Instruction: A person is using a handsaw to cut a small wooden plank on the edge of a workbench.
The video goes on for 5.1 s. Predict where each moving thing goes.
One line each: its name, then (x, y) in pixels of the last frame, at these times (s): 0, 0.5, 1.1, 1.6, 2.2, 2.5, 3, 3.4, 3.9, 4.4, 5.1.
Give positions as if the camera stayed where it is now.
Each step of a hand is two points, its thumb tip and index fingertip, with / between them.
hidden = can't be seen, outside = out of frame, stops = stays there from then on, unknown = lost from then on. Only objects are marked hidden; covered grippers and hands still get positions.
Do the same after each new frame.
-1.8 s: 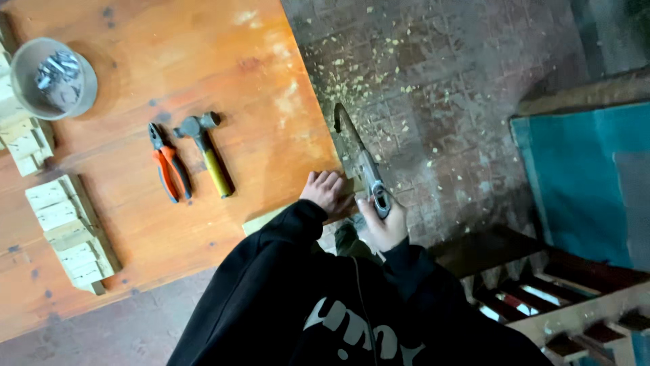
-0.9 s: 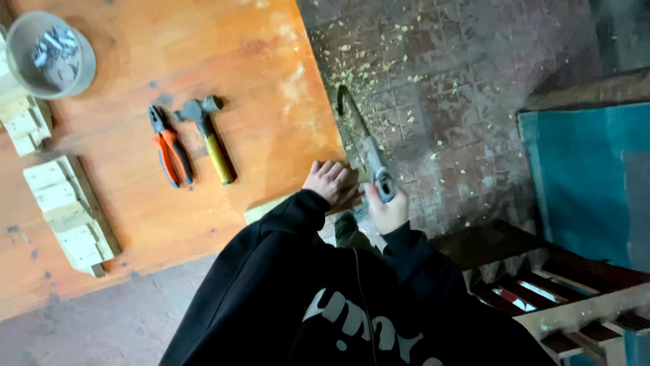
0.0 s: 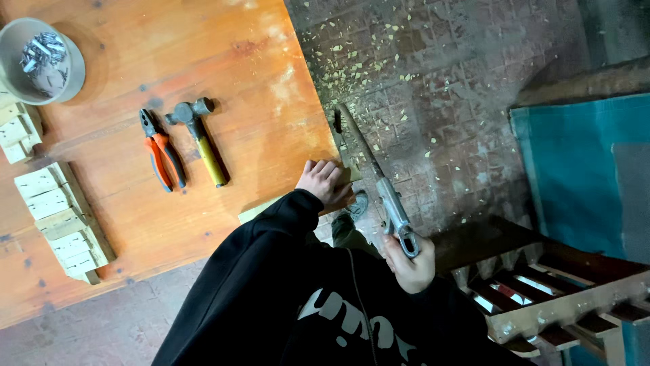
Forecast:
hacksaw with gray handle: (382, 181) (371, 165) (358, 140) (356, 131) (354, 129) (361, 140) (359, 140) (365, 148) (367, 143) (372, 151) (369, 162)
right hand: (388, 237)/(391, 247) (369, 221)/(377, 242) (357, 184)/(363, 196) (355, 178)/(359, 184) (353, 176)/(359, 178) (359, 190)/(364, 193) (358, 189)/(363, 193) (361, 195)/(366, 198) (368, 195)/(372, 201) (368, 200)/(374, 204) (369, 212)/(377, 217)

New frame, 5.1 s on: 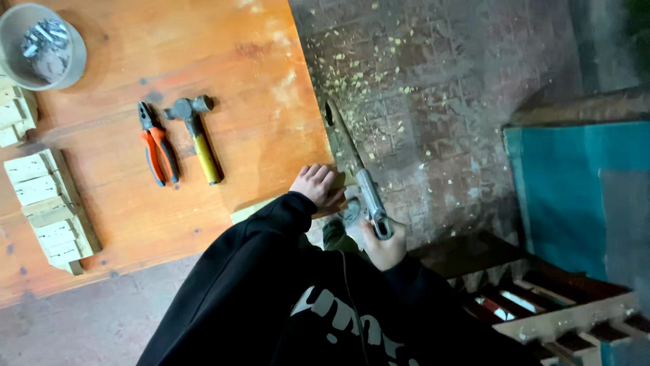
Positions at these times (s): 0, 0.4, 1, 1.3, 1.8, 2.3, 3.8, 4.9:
hacksaw with gray handle: (362, 172) (354, 141) (357, 151) (360, 163) (355, 142) (355, 141) (353, 139) (361, 165)
right hand: (359, 221)/(366, 227) (348, 187)/(351, 194) (350, 202)/(353, 205) (361, 214)/(361, 220) (350, 194)/(354, 197) (346, 190)/(350, 193) (349, 186)/(352, 189) (357, 221)/(361, 226)

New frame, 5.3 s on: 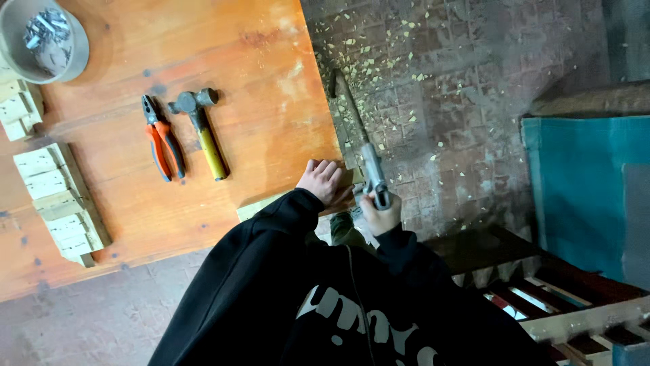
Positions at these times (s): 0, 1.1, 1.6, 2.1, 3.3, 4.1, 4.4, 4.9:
hacksaw with gray handle: (367, 145) (370, 149) (368, 152) (371, 147) (367, 138) (368, 141) (375, 164) (368, 151)
right hand: (361, 198)/(365, 203) (365, 205)/(368, 209) (364, 206)/(365, 212) (361, 196)/(366, 201) (358, 187)/(363, 190) (362, 190)/(366, 197) (370, 216)/(372, 221) (360, 204)/(365, 208)

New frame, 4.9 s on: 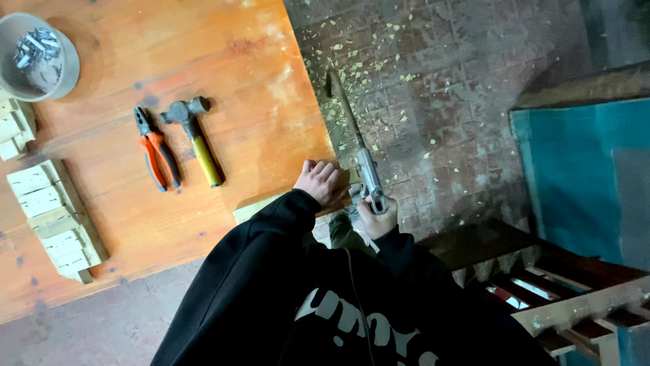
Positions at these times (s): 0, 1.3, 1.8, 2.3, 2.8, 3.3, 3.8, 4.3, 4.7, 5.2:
hacksaw with gray handle: (363, 149) (363, 146) (369, 159) (371, 158) (365, 140) (370, 155) (371, 158) stops
right hand: (358, 202)/(363, 206) (355, 196)/(367, 196) (369, 219)/(374, 222) (370, 212)/(373, 214) (363, 195)/(366, 201) (368, 208)/(371, 212) (369, 215)/(372, 218) (366, 210)/(370, 213) (369, 215)/(371, 218) (370, 214)/(374, 217)

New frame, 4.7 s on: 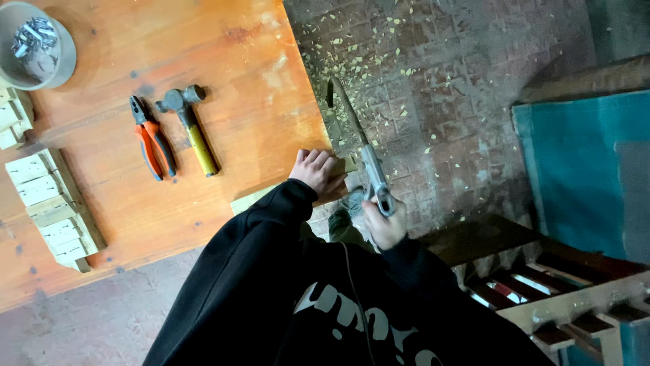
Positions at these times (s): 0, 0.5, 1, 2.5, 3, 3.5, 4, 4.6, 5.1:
hacksaw with gray handle: (367, 148) (368, 151) (367, 143) (358, 130) (372, 154) (348, 116) (374, 157) (355, 127) (365, 132)
right hand: (365, 204)/(367, 207) (367, 204)/(370, 207) (361, 198)/(362, 202) (352, 186)/(358, 187) (364, 217)/(371, 224) (347, 159)/(351, 160) (369, 218)/(376, 224) (354, 177)/(362, 179) (362, 185)/(364, 184)

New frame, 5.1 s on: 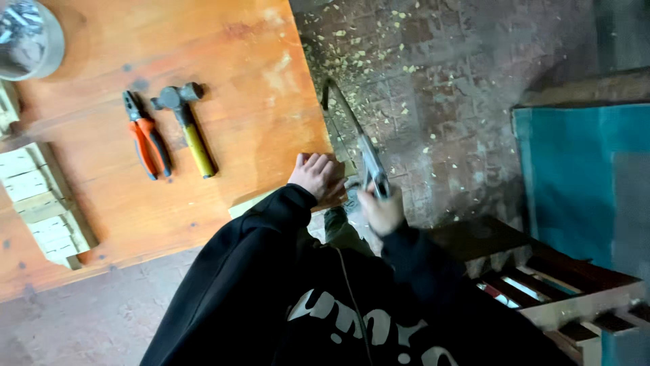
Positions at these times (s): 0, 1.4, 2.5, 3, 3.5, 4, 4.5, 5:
hacksaw with gray handle: (364, 140) (354, 141) (376, 183) (356, 150) (363, 153) (360, 166) (366, 166) (368, 173)
left hand: (339, 184)/(327, 172) (341, 184)/(329, 171) (343, 180)/(330, 162) (338, 185)/(327, 170) (342, 186)/(330, 169) (343, 197)/(333, 180) stops
right hand: (359, 194)/(361, 193) (355, 194)/(358, 202) (381, 242)/(385, 248) (354, 196)/(362, 215) (360, 207)/(362, 220) (360, 220)/(362, 232) (364, 221)/(367, 234) (367, 227)/(366, 232)

